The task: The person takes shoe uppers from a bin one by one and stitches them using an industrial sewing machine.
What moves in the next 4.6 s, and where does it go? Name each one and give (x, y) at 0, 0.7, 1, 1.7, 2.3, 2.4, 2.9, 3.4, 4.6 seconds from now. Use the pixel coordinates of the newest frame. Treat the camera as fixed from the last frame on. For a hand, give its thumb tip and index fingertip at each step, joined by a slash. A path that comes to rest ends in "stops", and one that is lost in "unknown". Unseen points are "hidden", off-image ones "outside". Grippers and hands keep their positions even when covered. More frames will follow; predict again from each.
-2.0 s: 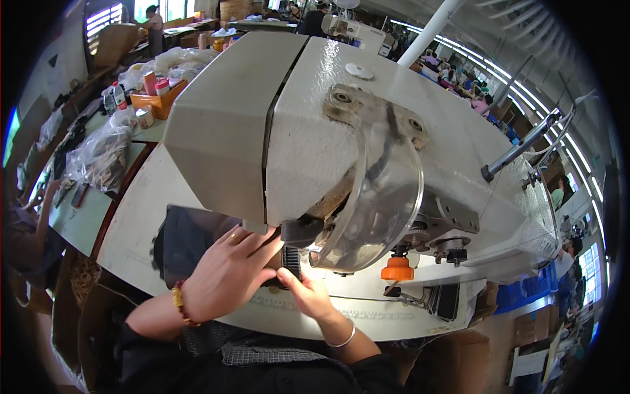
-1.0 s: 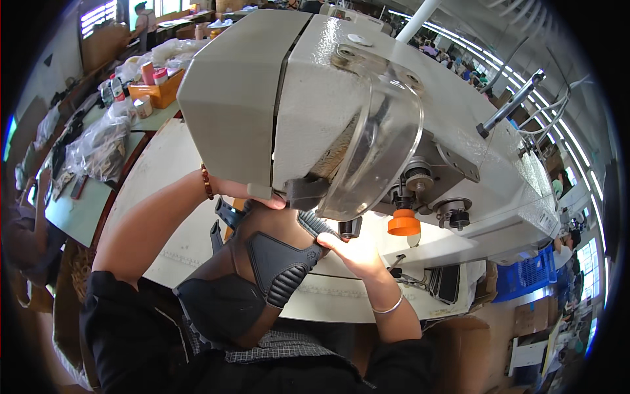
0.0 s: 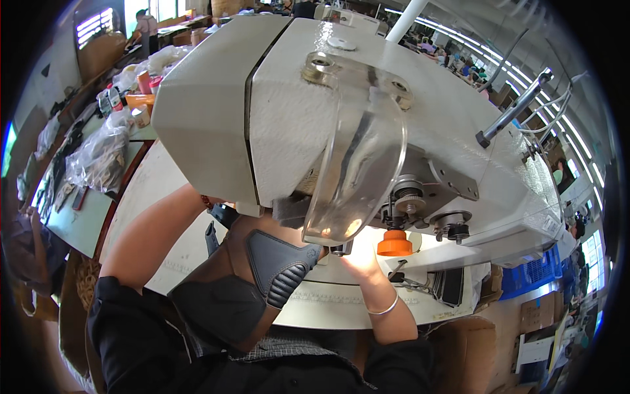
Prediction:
black and brown shoe upper: (246, 276) (232, 261) (229, 247) (233, 229) (224, 233) (224, 232) (215, 229) (211, 223) (205, 222)
left hand: (281, 197)/(287, 185) (274, 195)/(283, 177) (281, 192)/(289, 172) (261, 276)/(258, 228) (256, 261)/(265, 245) (255, 260)/(264, 245) (251, 253)/(263, 236) (250, 241)/(263, 221) (252, 235)/(267, 218)
right hand: (325, 242)/(324, 227) (312, 244)/(320, 229) (307, 244)/(307, 246) (292, 261)/(292, 264) (296, 265)/(289, 263) (296, 266)/(289, 265) (291, 265)/(291, 278) (290, 253)/(287, 259) (328, 250)/(315, 239)

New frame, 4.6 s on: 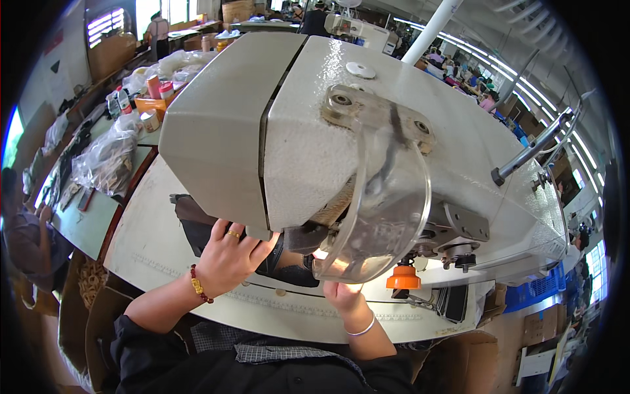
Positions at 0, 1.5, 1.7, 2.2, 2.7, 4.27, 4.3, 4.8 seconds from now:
black and brown shoe upper: (212, 234) (264, 248) (272, 250) (285, 249) (282, 252) (277, 240) (277, 241) (233, 270)
left hand: (258, 250)/(274, 233) (250, 242)/(263, 228) (249, 239)/(263, 218) (259, 224)/(276, 210) (273, 209)/(289, 190) (258, 214)/(273, 190) (257, 216)/(272, 191) (227, 256)/(249, 222)
right hand: (334, 266)/(321, 255) (318, 268)/(320, 255) (321, 266)/(323, 256) (327, 260)/(320, 252) (321, 261)/(317, 255) (322, 266)/(308, 254) stops

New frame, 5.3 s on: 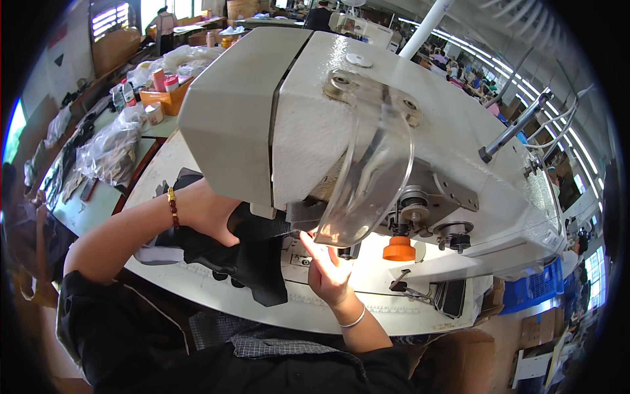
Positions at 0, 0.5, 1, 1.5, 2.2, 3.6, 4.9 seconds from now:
black and brown shoe upper: (231, 254) (233, 270) (251, 292) (252, 290) (245, 267) (251, 274) (187, 210)
left hand: (231, 243)/(254, 202) (250, 268)/(242, 208) (278, 266)/(256, 207) (284, 201)/(281, 201) (271, 193)/(277, 186) (274, 182)/(280, 175) (251, 265)/(249, 260)
right hand: (323, 253)/(305, 236) (323, 256)/(309, 242) (279, 280)/(277, 278) (279, 281)/(292, 293) (278, 254)/(296, 272) (315, 259)/(310, 249) (272, 263)/(264, 243)

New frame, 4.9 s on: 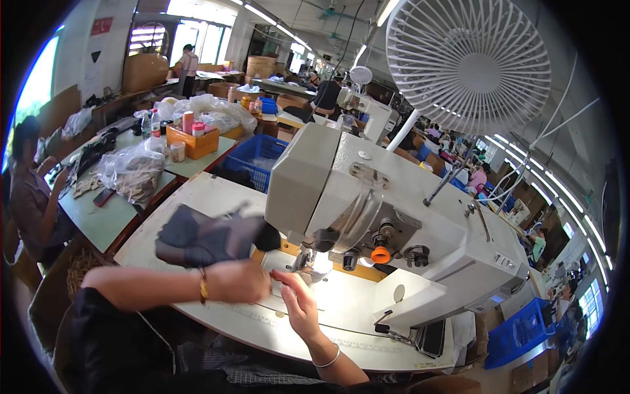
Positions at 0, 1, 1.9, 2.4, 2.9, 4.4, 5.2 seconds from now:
black and brown shoe upper: (212, 238) (235, 265) (243, 265) (243, 265) (246, 262) (239, 259) (242, 259)
left hand: (258, 292)/(257, 288) (200, 252)/(194, 235) (212, 249)/(207, 232) (215, 248)/(210, 231) (218, 246)/(215, 229) (310, 302)/(310, 274) (309, 300)/(309, 278)
right hand: (279, 290)/(274, 274) (280, 279)/(277, 288) (294, 284)/(297, 272) (292, 286)/(292, 284) (292, 287)/(295, 286) (288, 317)/(288, 314) (288, 312)/(286, 311)

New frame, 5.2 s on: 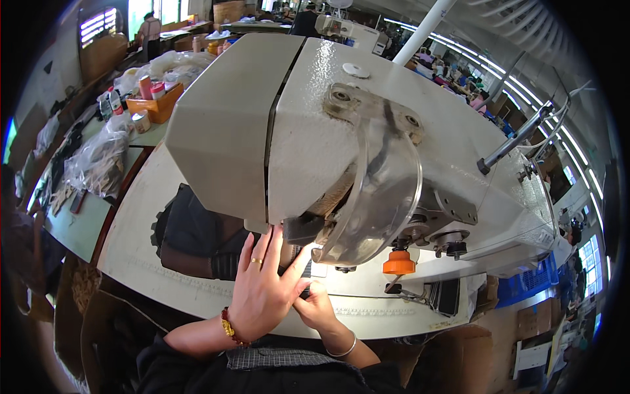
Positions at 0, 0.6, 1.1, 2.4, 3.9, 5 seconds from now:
black and brown shoe upper: (217, 241) (215, 242) (218, 236) (180, 329) hidden hidden
left hand: (304, 282)/(301, 254) (300, 277)/(300, 252) (300, 269)/(303, 247) (76, 304)/(68, 292) (145, 351)/(141, 350) (106, 381)/(100, 379)
right hand: (284, 293)/(282, 291) (288, 286)/(281, 283) (287, 281)/(279, 274) (248, 342)/(243, 326) (272, 334)/(260, 330) (262, 330)/(253, 329)

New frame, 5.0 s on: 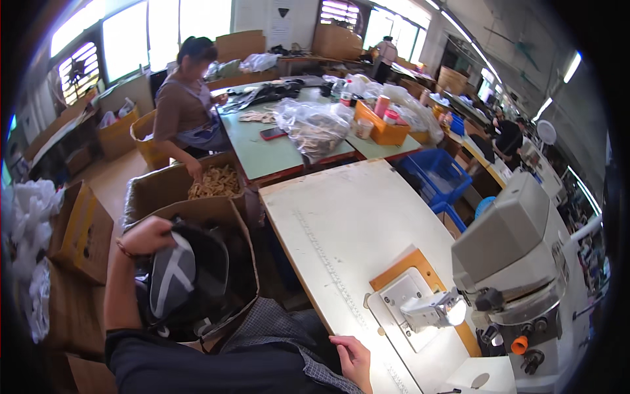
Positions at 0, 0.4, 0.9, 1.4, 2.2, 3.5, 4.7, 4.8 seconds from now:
black and brown shoe upper: (187, 276) (275, 218) (376, 246) (370, 235) (357, 244) (439, 209) (419, 285) (420, 289)
left hand: (170, 246)/(167, 239) (247, 139)/(258, 131) (333, 183)/(347, 177) (326, 298)/(333, 260) (328, 286)/(349, 258) (445, 224)/(462, 214) (420, 292)/(434, 289) (413, 300)/(430, 299)
right hand: (339, 347)/(336, 340) (337, 342)/(373, 311) (378, 314)/(352, 307) (353, 300)/(365, 275) (349, 318)/(353, 313) (453, 334)/(449, 328) (484, 287)/(492, 285) (468, 309)/(475, 307)

